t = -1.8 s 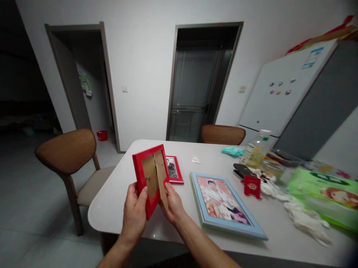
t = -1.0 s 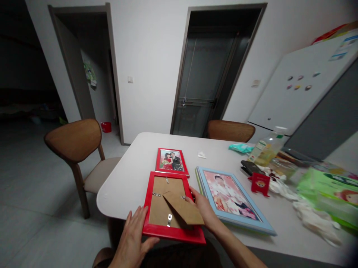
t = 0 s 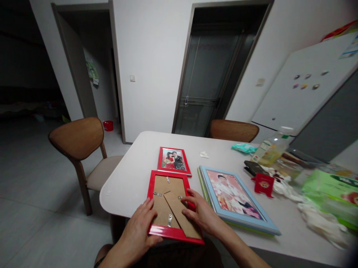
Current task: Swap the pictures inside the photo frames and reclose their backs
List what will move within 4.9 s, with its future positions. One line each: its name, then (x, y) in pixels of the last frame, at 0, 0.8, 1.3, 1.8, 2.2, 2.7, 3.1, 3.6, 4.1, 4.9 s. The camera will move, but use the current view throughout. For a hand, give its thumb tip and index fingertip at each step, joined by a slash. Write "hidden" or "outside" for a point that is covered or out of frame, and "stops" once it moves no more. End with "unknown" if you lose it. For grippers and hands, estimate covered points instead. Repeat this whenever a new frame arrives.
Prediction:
larger brown backing board with stand: (170, 201) (167, 200) (168, 200) (165, 201) (166, 201) (169, 203) (151, 194) (129, 194) (119, 194) (119, 194)
purple wedding photo with cream printed back: hidden hidden hidden hidden hidden hidden (177, 192) (173, 204) (174, 197) (146, 198)
left hand: (160, 241)/(158, 218) (161, 242)/(158, 227) (160, 242)/(158, 227) (160, 243)/(157, 227) (160, 244)/(158, 225) (160, 234)/(159, 203) (143, 193)/(140, 183) (123, 193)/(123, 184) (159, 216)/(159, 195) (132, 206)/(131, 191)
right hand: (184, 209)/(181, 200) (174, 218)/(167, 216) (159, 198)/(156, 199) (166, 182)/(166, 182) (169, 193)/(169, 186) (176, 205)/(173, 194) (172, 197)/(170, 186) (190, 198)/(187, 184) (189, 191)/(193, 176) (191, 195)/(189, 186)

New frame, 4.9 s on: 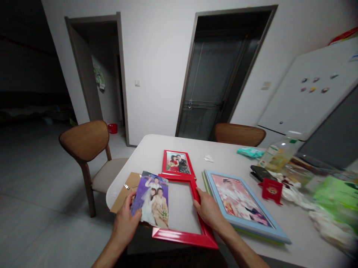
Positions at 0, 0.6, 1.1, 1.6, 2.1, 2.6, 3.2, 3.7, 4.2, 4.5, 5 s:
larger brown backing board with stand: (128, 192) (128, 192) (128, 192) (128, 192) (128, 192) (128, 192) (128, 192) (135, 193) (157, 194) (182, 203) (183, 202)
purple wedding photo with cream printed back: (152, 199) (154, 202) (153, 197) (169, 197) (182, 207) (179, 203) (178, 206) (182, 201) (182, 201) hidden hidden
left hand: (139, 207)/(138, 192) (142, 215)/(143, 200) (156, 223)/(163, 197) (157, 197)/(153, 186) (170, 234)/(169, 209) (168, 232)/(170, 218) (164, 231)/(169, 214) (124, 217)/(128, 200) (149, 218)/(149, 200) (176, 233)/(177, 216) (171, 225)/(175, 214)
right hand: (196, 199)/(194, 189) (189, 198)/(187, 188) (165, 191)/(170, 172) (182, 191)/(180, 181) (193, 196)/(185, 184) (191, 192)/(186, 184) (187, 196)/(187, 194) (132, 217)/(139, 202) (166, 214)/(160, 200) (197, 225)/(188, 211) (189, 221)/(183, 208)

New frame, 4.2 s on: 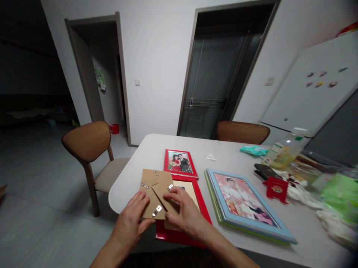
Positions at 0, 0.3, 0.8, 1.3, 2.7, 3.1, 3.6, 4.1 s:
larger brown backing board with stand: (157, 194) (183, 203) (184, 202) (179, 201) (176, 200) (177, 198) (177, 202) (182, 202)
left hand: (150, 218)/(151, 199) (178, 233)/(179, 215) (173, 225)/(177, 213) (178, 245)/(174, 220) (177, 243)/(173, 216) (176, 243)/(173, 213) (176, 244)/(173, 215) (177, 247)/(174, 218)
right hand: (168, 213)/(161, 200) (199, 224)/(190, 210) (191, 220)/(185, 207) (193, 205)/(188, 198) (173, 203)/(168, 200) (165, 195)/(163, 199) (175, 182)/(174, 184) (176, 177)/(176, 180)

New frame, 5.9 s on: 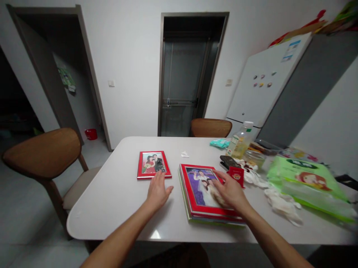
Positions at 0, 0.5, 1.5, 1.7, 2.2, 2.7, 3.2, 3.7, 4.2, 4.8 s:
smaller red photo frame: (153, 165) (151, 192) (138, 199) (139, 201) (141, 206) (141, 206) (142, 206) (142, 208) (142, 208) (146, 207)
smaller brown backing board with stand: hidden hidden (130, 200) (132, 202) (133, 206) (135, 205) (135, 207) (135, 208) (136, 208) (140, 207)
photo of couple in red dress and dark suit: (153, 163) (151, 190) hidden hidden hidden hidden hidden hidden hidden hidden
left hand: (171, 188)/(165, 175) (158, 237)/(153, 205) (113, 222)/(112, 206) (118, 232)/(116, 214) (131, 240)/(131, 217) (133, 241)/(130, 233) (134, 241)/(130, 232) (134, 243)/(129, 235) (134, 243)/(130, 234) (140, 240)/(136, 230)

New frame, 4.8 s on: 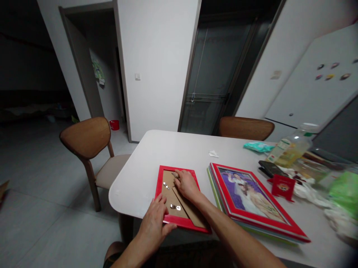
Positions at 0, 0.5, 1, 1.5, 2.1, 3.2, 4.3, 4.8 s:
smaller brown backing board with stand: (178, 195) (178, 193) (159, 183) (137, 188) (133, 190) stops
photo of couple in red dress and dark suit: hidden hidden (181, 181) (178, 192) (178, 185) (157, 193) (187, 194) (184, 194)
left hand: (175, 225)/(170, 215) (172, 223)/(169, 201) (150, 185)/(151, 181) (128, 187)/(126, 180) (185, 208)/(193, 190) (142, 203)/(141, 190) (166, 203)/(164, 187) (169, 215)/(172, 200)
right hand: (177, 178)/(175, 174) (181, 197)/(179, 185) (177, 185)/(175, 174) (197, 192)/(197, 179) (193, 183)/(199, 170) (189, 192)/(186, 180) (198, 185)/(191, 173) (196, 184)/(190, 176)

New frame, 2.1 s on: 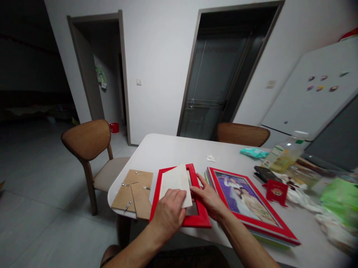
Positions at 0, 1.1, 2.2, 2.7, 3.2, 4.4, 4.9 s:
smaller brown backing board with stand: (134, 191) (134, 191) (134, 191) (134, 191) (134, 191) (152, 187) (178, 196)
photo of couple in red dress and dark suit: (176, 186) (155, 194) (184, 196) (181, 196) (178, 199) (182, 192) hidden
left hand: (182, 209)/(190, 192) (140, 204)/(140, 192) (164, 204)/(162, 189) (167, 217)/(170, 202) (169, 217)/(172, 208) (142, 207)/(142, 193) (169, 217)/(171, 206)
right hand: (190, 185)/(196, 173) (186, 194)/(184, 183) (195, 188)/(189, 176) (193, 187)/(187, 179) (188, 189)/(191, 188) (164, 207)/(159, 190) (193, 215)/(185, 202)

